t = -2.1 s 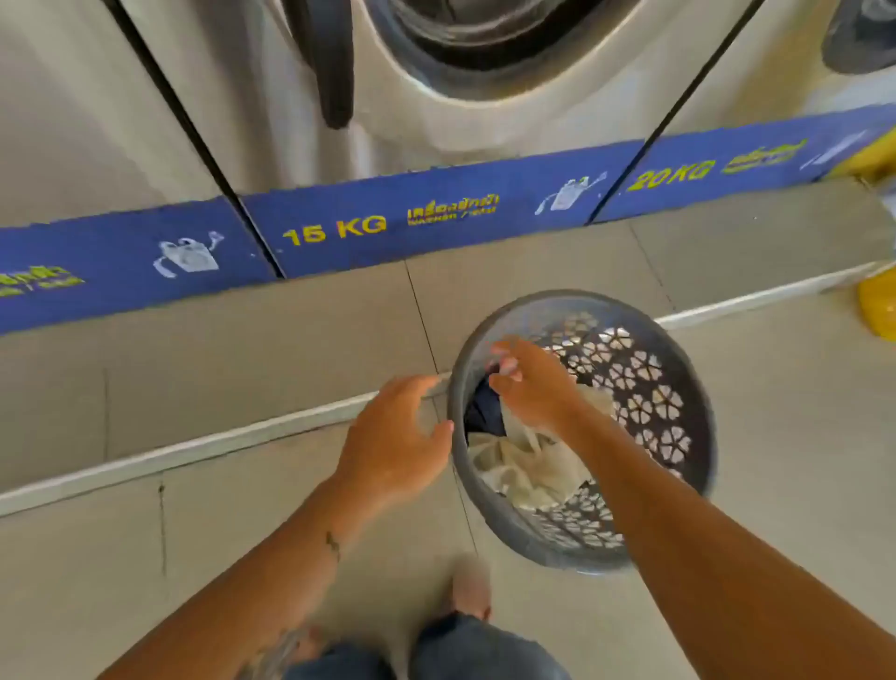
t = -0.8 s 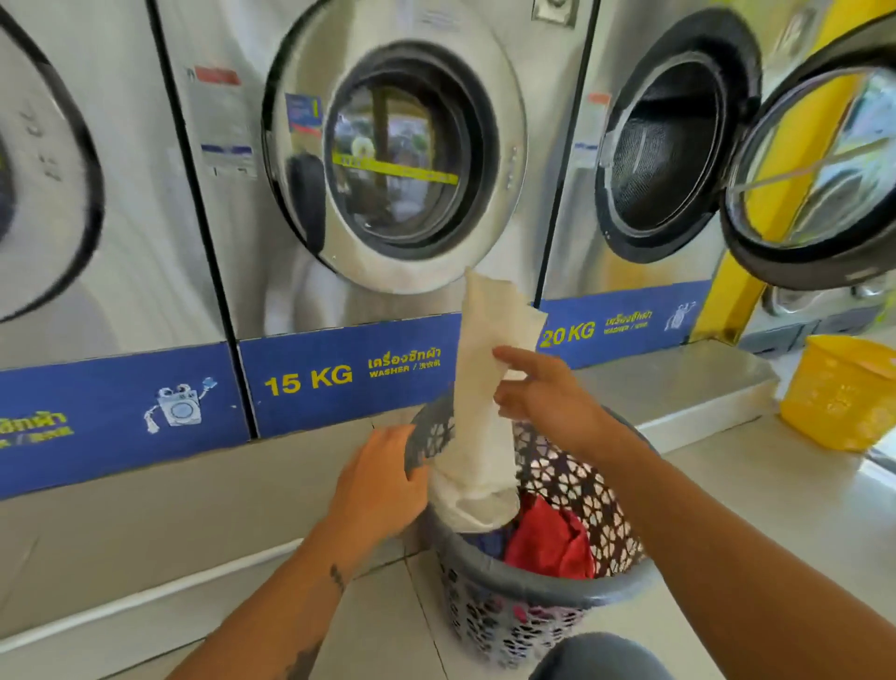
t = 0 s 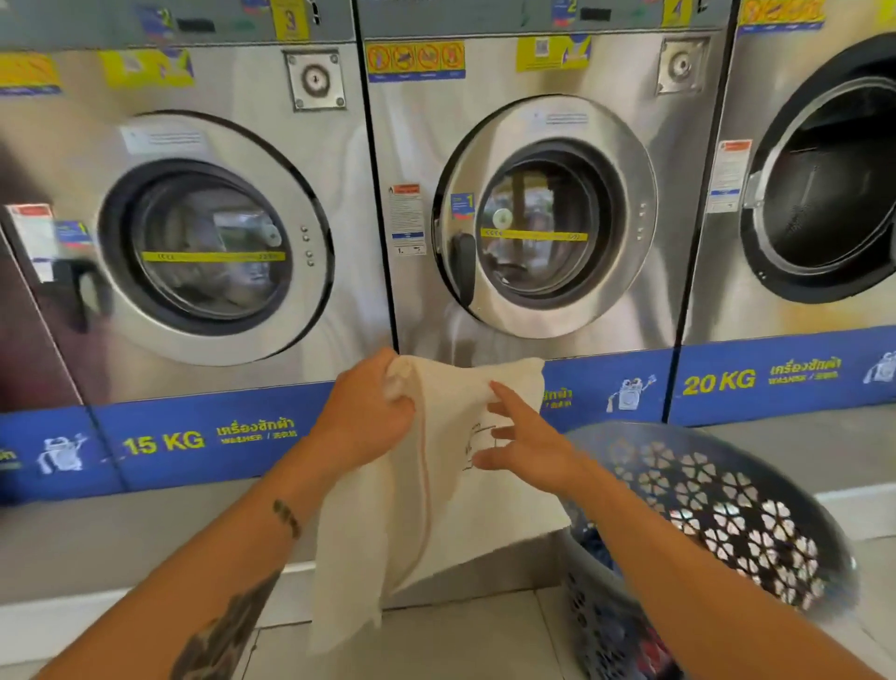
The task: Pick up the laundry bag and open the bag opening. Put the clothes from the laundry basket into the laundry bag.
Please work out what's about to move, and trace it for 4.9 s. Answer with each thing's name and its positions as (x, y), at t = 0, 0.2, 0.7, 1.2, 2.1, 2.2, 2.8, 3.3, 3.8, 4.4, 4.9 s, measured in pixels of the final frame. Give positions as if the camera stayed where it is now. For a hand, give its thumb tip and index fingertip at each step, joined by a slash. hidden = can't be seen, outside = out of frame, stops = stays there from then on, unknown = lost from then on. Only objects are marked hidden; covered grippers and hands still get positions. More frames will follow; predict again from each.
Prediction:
cream mesh laundry bag: (420, 484) (399, 524) (434, 550) (462, 522) (492, 523) (498, 517) (486, 526) (482, 509) (486, 486) (466, 496) (460, 498)
blue garment: (596, 544) (596, 544) (596, 544) (596, 544) (596, 544) (596, 544) (602, 567) (613, 562) (581, 495) (504, 487) (508, 480)
left hand: (403, 389)/(394, 388) (410, 433)/(406, 432) (399, 486)/(403, 464) (459, 460)/(439, 451) (489, 480)/(493, 457) (492, 489)/(501, 456) (480, 502)/(503, 472) (479, 486)/(501, 462) (474, 455)/(500, 429) (461, 445)/(486, 431) (466, 447)/(494, 434)
right hand: (468, 461)/(488, 383) (419, 507)/(451, 423) (492, 488)/(483, 459) (523, 478)/(511, 460) (540, 491)/(524, 477) (549, 492)/(530, 475) (606, 559)/(593, 534) (613, 600)/(609, 578) (584, 460)/(600, 465) (504, 502)/(507, 471) (517, 527)/(491, 499)

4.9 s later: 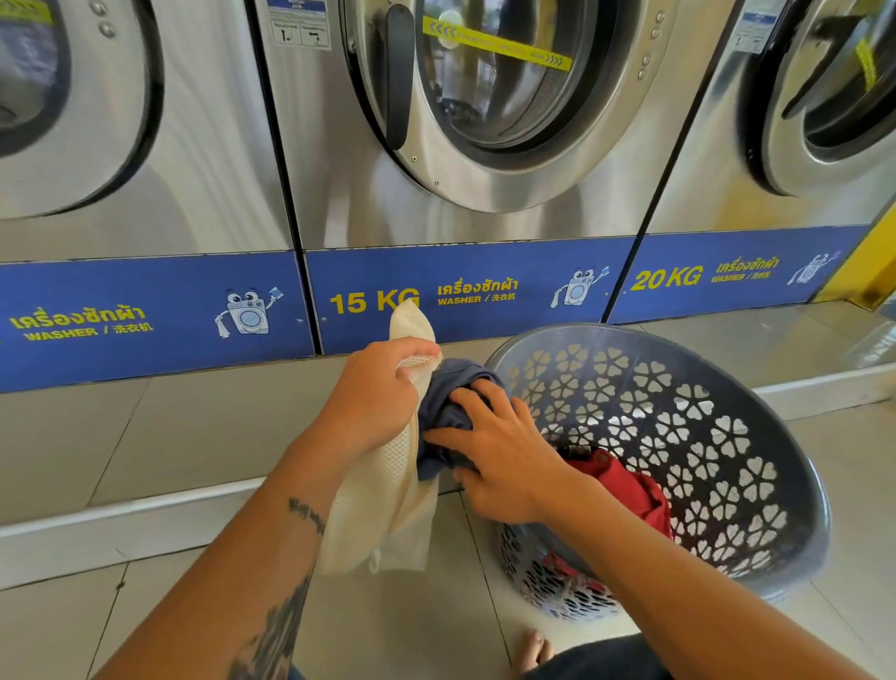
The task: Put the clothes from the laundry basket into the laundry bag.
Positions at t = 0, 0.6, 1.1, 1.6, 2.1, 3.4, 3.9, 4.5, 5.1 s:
cream mesh laundry bag: (384, 474) (388, 476) (397, 463) (398, 481) (406, 478) (434, 513) (436, 510) (409, 459) (410, 454)
blue garment: (451, 407) (458, 417) (448, 449) (472, 455) (476, 458) (467, 514) (468, 509) (453, 470) hidden
red garment: (623, 494) (623, 494) (623, 494) (623, 494) (623, 494) (623, 494) (565, 485) (546, 381) (473, 412)
left hand: (394, 366)/(436, 346) (395, 367)/(429, 342) (390, 365)/(430, 335) (401, 383)/(442, 359) (401, 375)/(441, 348) (445, 434)/(467, 410) (444, 433)/(470, 421) (404, 366)/(446, 341) (414, 357)/(446, 317)
right hand: (460, 469)/(426, 430) (477, 426)/(485, 386) (461, 484)/(431, 416) (488, 428)/(493, 401) (486, 470)/(488, 423) (582, 527)/(562, 462) (588, 516)/(576, 490) (573, 349)/(565, 342) (467, 463)/(420, 452)

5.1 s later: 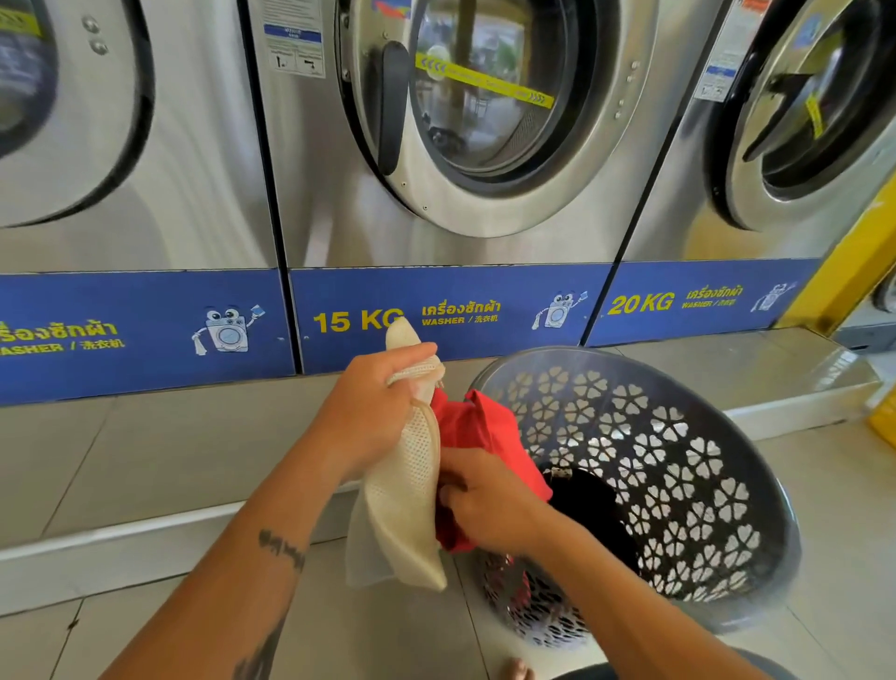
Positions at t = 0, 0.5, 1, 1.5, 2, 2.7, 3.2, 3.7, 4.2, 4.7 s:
red garment: (483, 446) (546, 467) (494, 462) (506, 479) (513, 462) (476, 454) (514, 465) (481, 460) (502, 471) (456, 447)
left hand: (404, 381)/(436, 341) (399, 392)/(436, 358) (406, 381)/(436, 348) (397, 384)/(427, 350) (401, 396)/(435, 363) (396, 392)/(431, 356) (394, 390)/(425, 355) (401, 391)/(435, 355) (386, 396)/(422, 360) (388, 377)/(425, 345)
right hand: (455, 487)/(407, 477) (506, 488)/(479, 455) (485, 436)/(482, 436) (522, 475)/(513, 405) (522, 440)/(517, 440) (436, 488)/(414, 444) (494, 462)/(489, 466) (439, 493)/(431, 475) (477, 475)/(476, 412) (414, 523)/(395, 509)

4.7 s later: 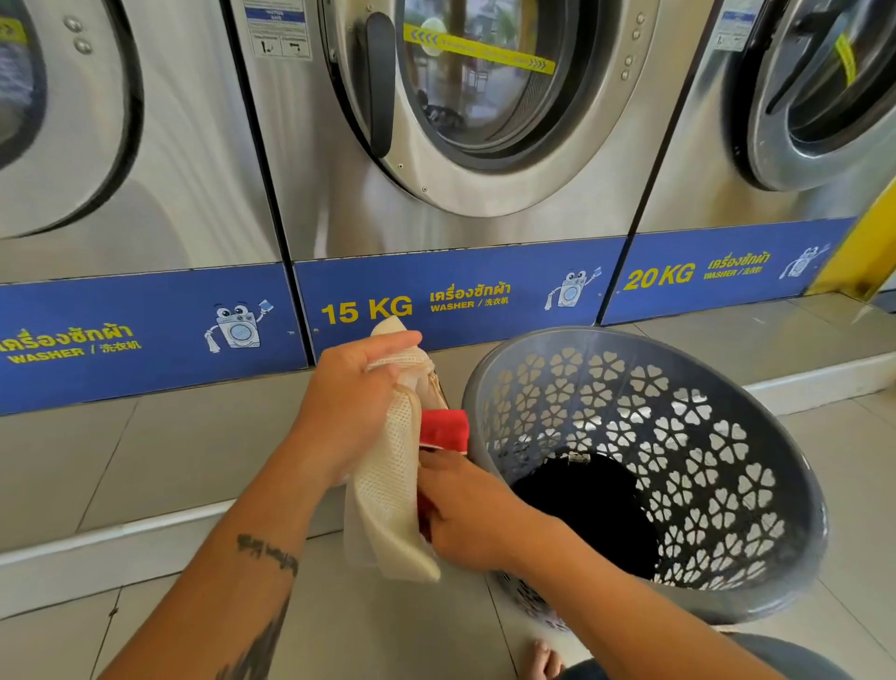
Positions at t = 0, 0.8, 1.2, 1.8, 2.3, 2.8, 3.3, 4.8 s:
cream mesh laundry bag: (388, 474) (362, 512) (364, 515) (424, 537) (425, 525) (429, 526) (433, 533) (402, 493)
red garment: (442, 435) (403, 474) (412, 528) (462, 535) (464, 517) (464, 517) (472, 527) hidden
black garment with patterned trim: (595, 512) (595, 512) (595, 512) (595, 512) (595, 512) (568, 509) (575, 512) (497, 494)
left hand: (387, 365)/(424, 330) (363, 399)/(409, 384) (362, 412)/(408, 400) (413, 454)/(444, 427) (433, 431)/(445, 407) (441, 440)/(446, 412) (465, 482)/(452, 419) (407, 411)/(422, 349)
right hand: (423, 511)/(404, 497) (398, 541)/(386, 487) (418, 529)/(386, 480) (544, 502)/(545, 451) (547, 510)/(528, 463) (574, 551)/(571, 536) (549, 491)/(549, 480) (499, 420)/(476, 387)

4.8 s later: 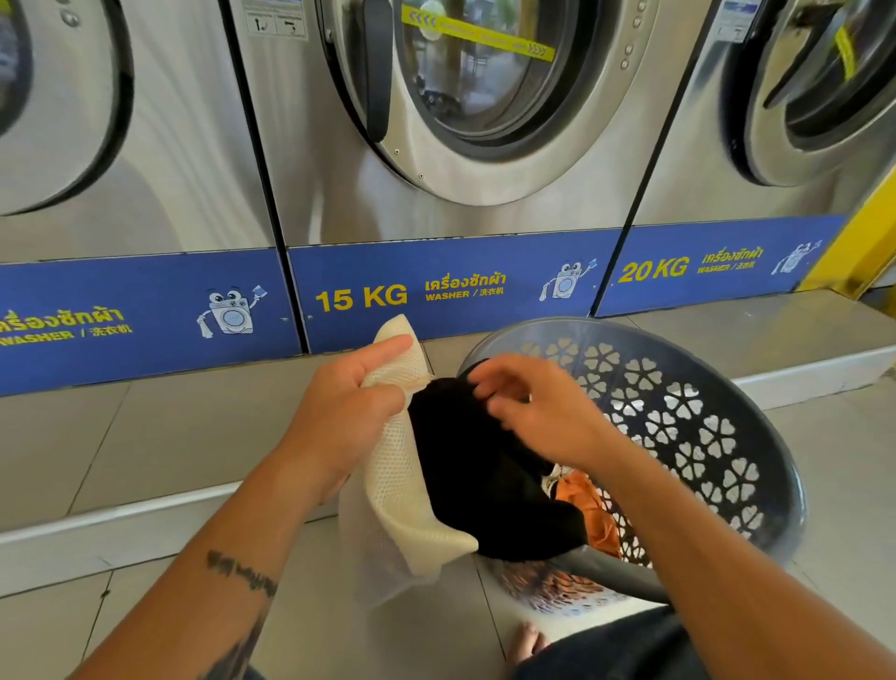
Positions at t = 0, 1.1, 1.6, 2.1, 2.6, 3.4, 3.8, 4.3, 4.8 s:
cream mesh laundry bag: (395, 477) (385, 477) (386, 484) (375, 477) (380, 478) (381, 473) (373, 467) (377, 480) (367, 485)
black garment with patterned trim: (487, 474) (469, 478) (483, 479) (484, 502) (472, 492) (455, 468) (448, 488) (450, 529) (442, 527)
left hand: (401, 396)/(416, 335) (382, 389)/(398, 329) (396, 394)/(414, 332) (384, 395)/(402, 332) (380, 396)/(402, 333) (390, 377)/(402, 316) (388, 410)/(422, 342) (386, 401)/(406, 338) (383, 408)/(408, 341)
right hand: (491, 407)/(469, 374) (477, 432)/(490, 365) (485, 425)/(480, 397) (421, 477)/(394, 441) (477, 407)/(447, 374) (448, 422)/(445, 380) (411, 469)/(402, 440) (431, 460)/(411, 389) (415, 472)/(391, 439)

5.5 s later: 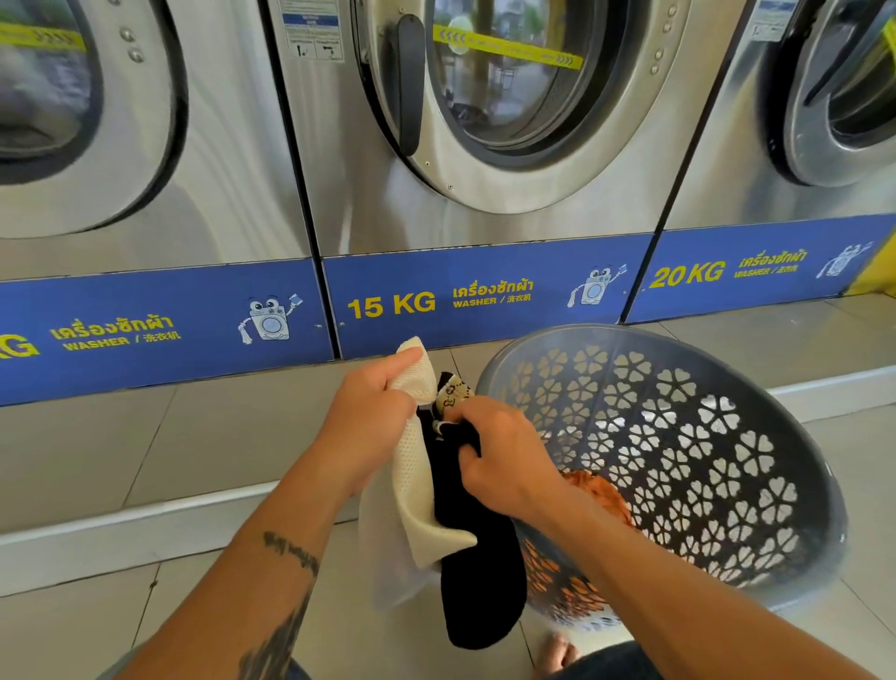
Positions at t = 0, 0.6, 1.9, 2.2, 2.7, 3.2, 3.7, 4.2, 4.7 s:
cream mesh laundry bag: (403, 484) (386, 488) (400, 516) (367, 457) (366, 496) (341, 474) (326, 510) (321, 527) (368, 551)
black garment with patterned trim: (473, 526) (452, 557) (431, 448) (405, 442) (399, 456) (378, 460) (351, 480) (360, 517) (407, 525)
left hand: (409, 399)/(421, 339) (388, 408)/(417, 348) (376, 414)/(395, 354) (367, 407)/(386, 346) (321, 414)/(348, 350) (310, 404)/(341, 338) (262, 424)/(286, 362) (279, 454)/(314, 396) (348, 456)/(382, 405)
right hand: (468, 448)/(448, 429) (440, 479)/(405, 451) (427, 455)/(420, 433) (407, 480)/(362, 421) (404, 471)/(411, 426) (395, 467)/(413, 454) (380, 492)/(389, 458) (379, 492)/(384, 482) (431, 475)/(414, 428)

